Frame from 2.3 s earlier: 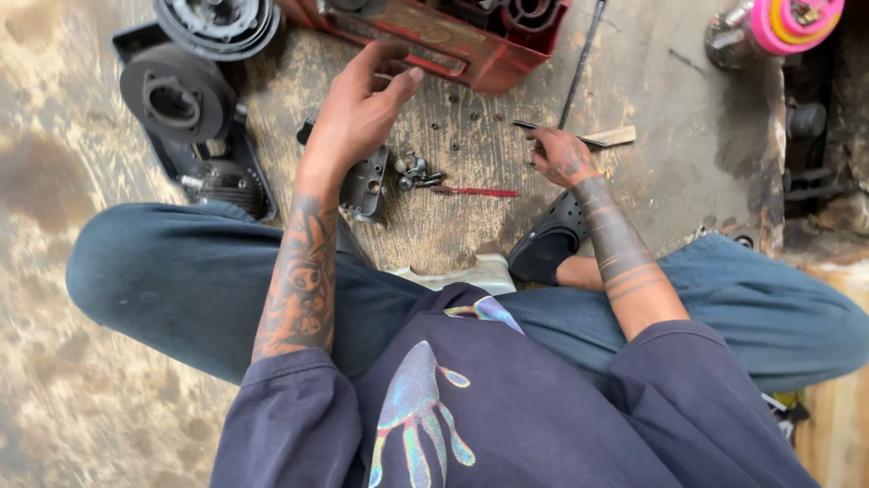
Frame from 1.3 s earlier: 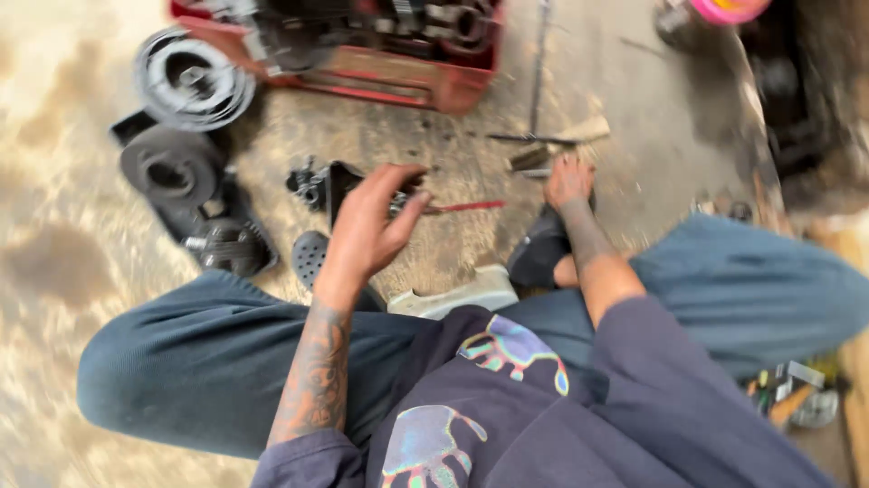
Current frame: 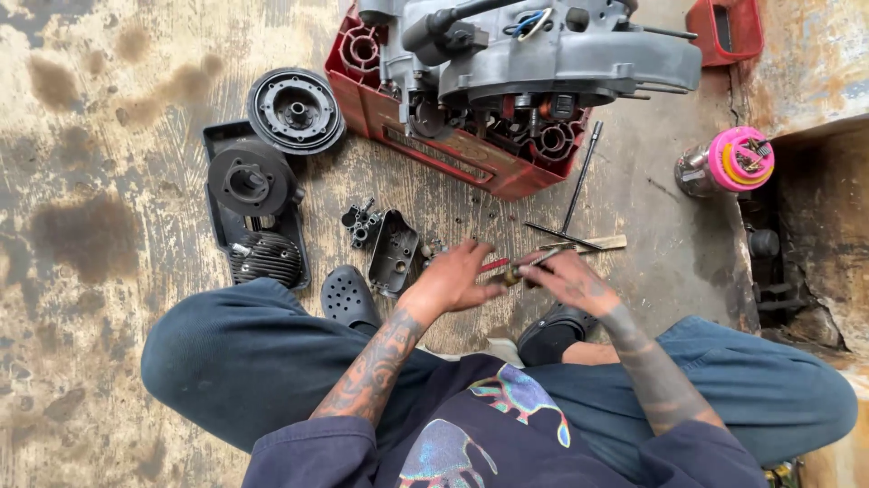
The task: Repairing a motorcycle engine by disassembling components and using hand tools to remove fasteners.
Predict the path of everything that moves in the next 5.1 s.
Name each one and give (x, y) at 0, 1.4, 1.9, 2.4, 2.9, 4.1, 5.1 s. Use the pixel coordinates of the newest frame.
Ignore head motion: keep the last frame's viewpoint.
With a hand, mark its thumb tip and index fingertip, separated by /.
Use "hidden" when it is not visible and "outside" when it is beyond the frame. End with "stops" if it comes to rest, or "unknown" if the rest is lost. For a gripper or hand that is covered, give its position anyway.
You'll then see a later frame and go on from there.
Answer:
yellow and black screwdriver: (519, 268) (545, 293) (519, 292) (534, 289) (528, 293) (497, 197) (490, 174)
left hand: (504, 287)/(494, 253) (550, 300)/(546, 286) (533, 298)/(529, 287) (537, 299)/(535, 287) (530, 305)/(523, 291) (502, 192)/(503, 186) (496, 170)/(491, 162)
right hand: (524, 264)/(518, 268) (575, 287)/(568, 278) (611, 279)/(601, 266) (579, 299)/(568, 287) (542, 308)/(541, 294) (490, 217)/(483, 224) (485, 197)/(473, 202)

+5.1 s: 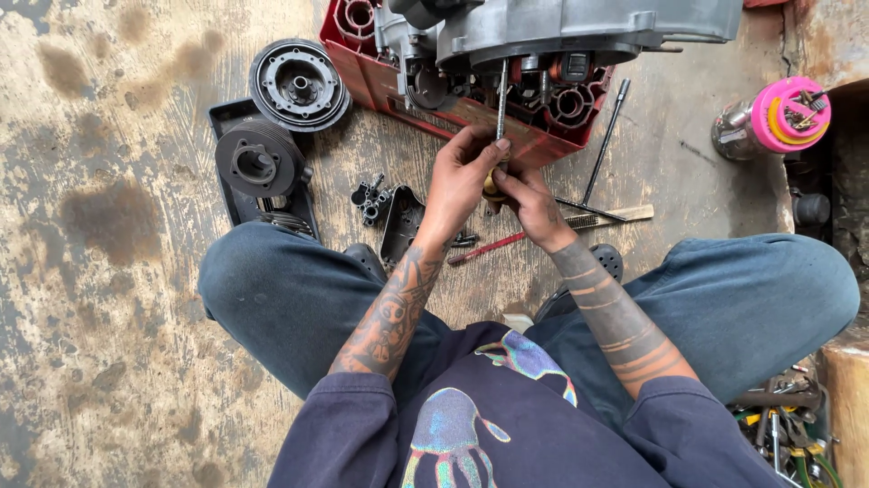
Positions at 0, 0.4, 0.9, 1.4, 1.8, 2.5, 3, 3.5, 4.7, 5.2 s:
yellow and black screwdriver: (500, 146) (516, 141) (506, 143) (509, 141) (506, 138) stops
left hand: (504, 142)/(500, 133) (514, 141)/(516, 131) (519, 146)/(505, 133) (506, 141)/(503, 129) (509, 142)/(505, 125) (536, 163)/(515, 143) (538, 181)/(513, 161) (535, 172)/(514, 154) (496, 120)/(500, 111) (548, 155)/(493, 113)
right hand: (494, 172)/(483, 178) (498, 176)/(516, 174) (502, 168)/(493, 167) (528, 144)/(506, 180) (521, 133)/(497, 155) (516, 145)/(494, 169) (512, 146)/(490, 167) (507, 144)/(485, 166) (517, 130)/(497, 158) (516, 127)/(491, 127)

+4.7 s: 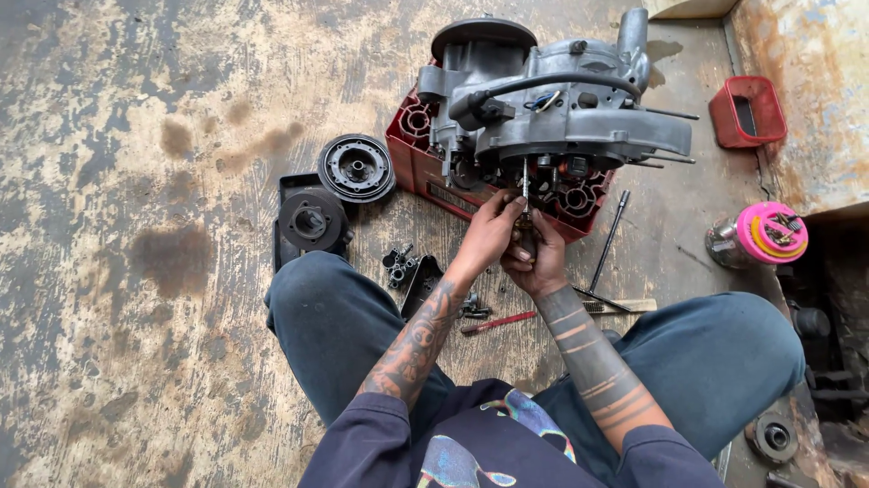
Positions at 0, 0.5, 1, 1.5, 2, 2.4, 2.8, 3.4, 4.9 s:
left hand: (519, 199)/(522, 195) (558, 224)/(517, 194) (558, 223)/(521, 199) (555, 226)/(518, 203) (541, 226)/(520, 206) (538, 226)/(527, 208) (542, 225)/(535, 206) (529, 195)/(527, 200) (519, 190)/(525, 197)
right hand: (534, 211)/(517, 231) (534, 207)/(514, 205) (531, 207)/(516, 204) (560, 228)/(546, 225) (567, 241)/(554, 237) (530, 224)/(518, 221) (518, 211)/(508, 209) (515, 213)/(515, 203) (529, 232)/(506, 243)

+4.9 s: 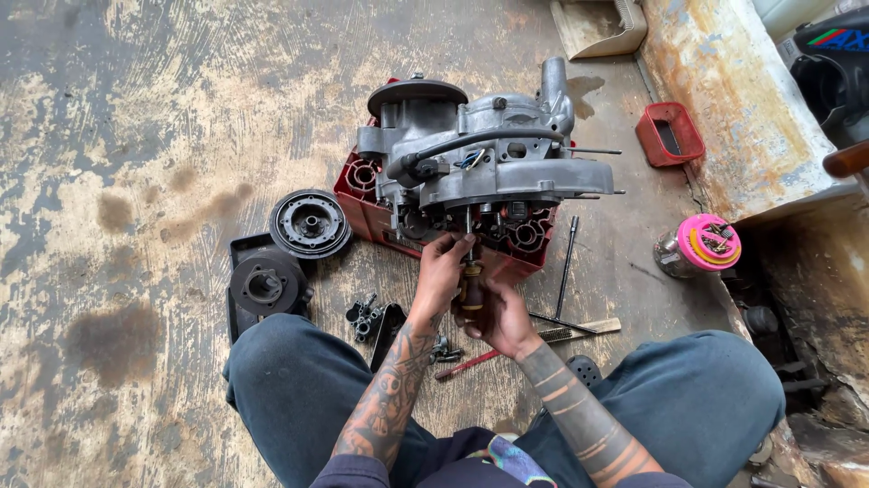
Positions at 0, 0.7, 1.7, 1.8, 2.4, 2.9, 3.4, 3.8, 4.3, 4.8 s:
left hand: (470, 236)/(476, 241) (479, 236)/(477, 245) (485, 248)/(482, 253) (493, 258)/(483, 256) (474, 256)/(479, 247) (478, 255)/(478, 242) (485, 258)/(483, 243) (485, 265)/(482, 253) (481, 274)/(479, 254) (477, 271)/(475, 250)
right hand: (485, 276)/(464, 289) (487, 279)/(462, 291) (478, 290)/(473, 291) (472, 290)/(473, 286) (568, 111)/(553, 215) (499, 258)/(505, 280) (456, 287)/(466, 289) (483, 289)/(463, 295) (491, 283)/(467, 292) (491, 281)/(466, 288)

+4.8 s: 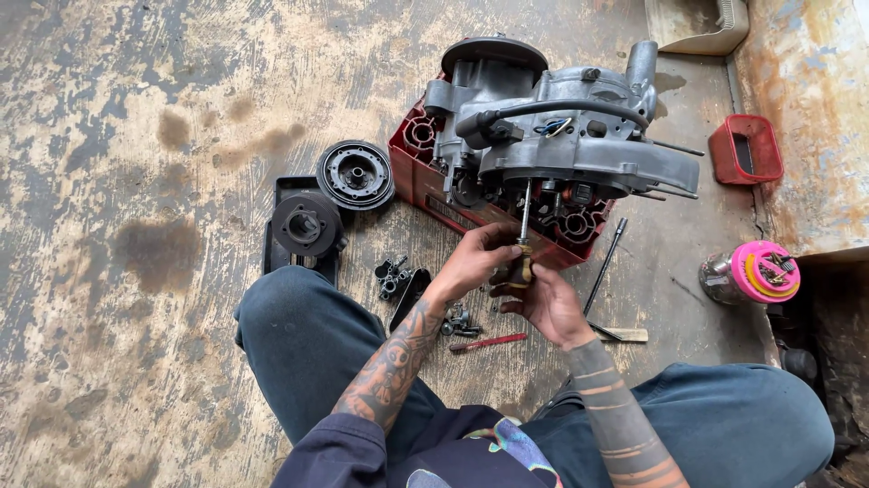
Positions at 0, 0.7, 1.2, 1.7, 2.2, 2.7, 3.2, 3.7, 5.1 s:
left hand: (522, 252)/(523, 230) (517, 248)/(525, 230) (516, 251)/(527, 228) (519, 249)/(524, 231) (522, 252)/(527, 230) (517, 219)/(506, 197) (529, 189)/(530, 191) (540, 185)/(532, 187) (531, 181)/(529, 188)
right hand: (534, 265)/(506, 267) (519, 274)/(514, 262) (523, 276)/(514, 261) (517, 279)/(507, 268) (520, 270)/(515, 261) (521, 262)/(519, 245) (506, 258)/(510, 241) (529, 251)/(518, 247) (528, 252)/(528, 239)

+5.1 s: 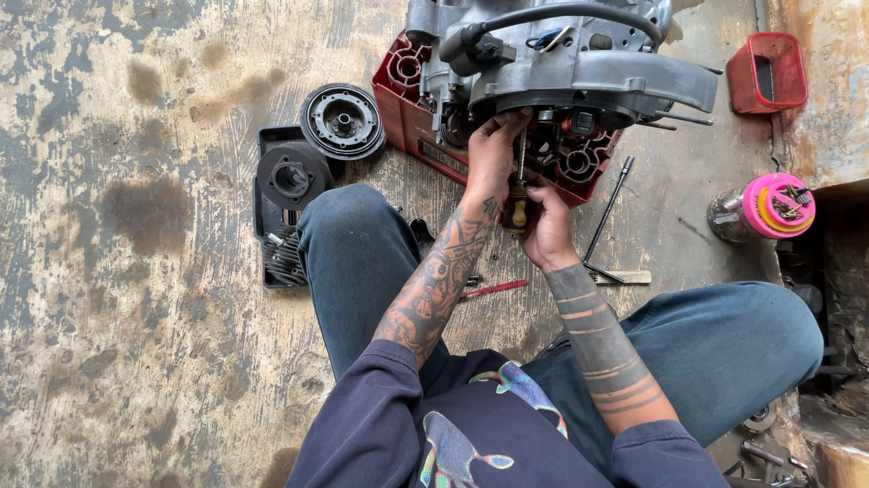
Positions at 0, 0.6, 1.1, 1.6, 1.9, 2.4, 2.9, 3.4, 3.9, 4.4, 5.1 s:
yellow and black screwdriver: (519, 183) (503, 222) (484, 288) (497, 286) (502, 287) (500, 278) (523, 243) (540, 239) (542, 243) (536, 224) (583, 190)
small metal screw: hidden (502, 158) (401, 222) hidden hidden hidden hidden hidden hidden hidden hidden
left hand: (528, 108)/(526, 117) (503, 164)/(499, 166) (400, 231)/(395, 230) (354, 149)/(350, 143) (347, 136)/(344, 139) (329, 104)/(322, 101) (435, 179)/(434, 150) (530, 203)/(534, 190) (528, 202)/(531, 201) (534, 185)/(531, 185) (533, 191)/(531, 188)
right hand: (525, 188)/(525, 174) (497, 232)/(494, 223) (487, 294)/(480, 286) (496, 288)/(491, 282) (504, 289)/(501, 286) (501, 275)/(499, 273) (519, 254)/(523, 240) (536, 252)/(537, 231) (551, 249)/(541, 224) (537, 238)/(536, 210) (586, 197)/(597, 163)

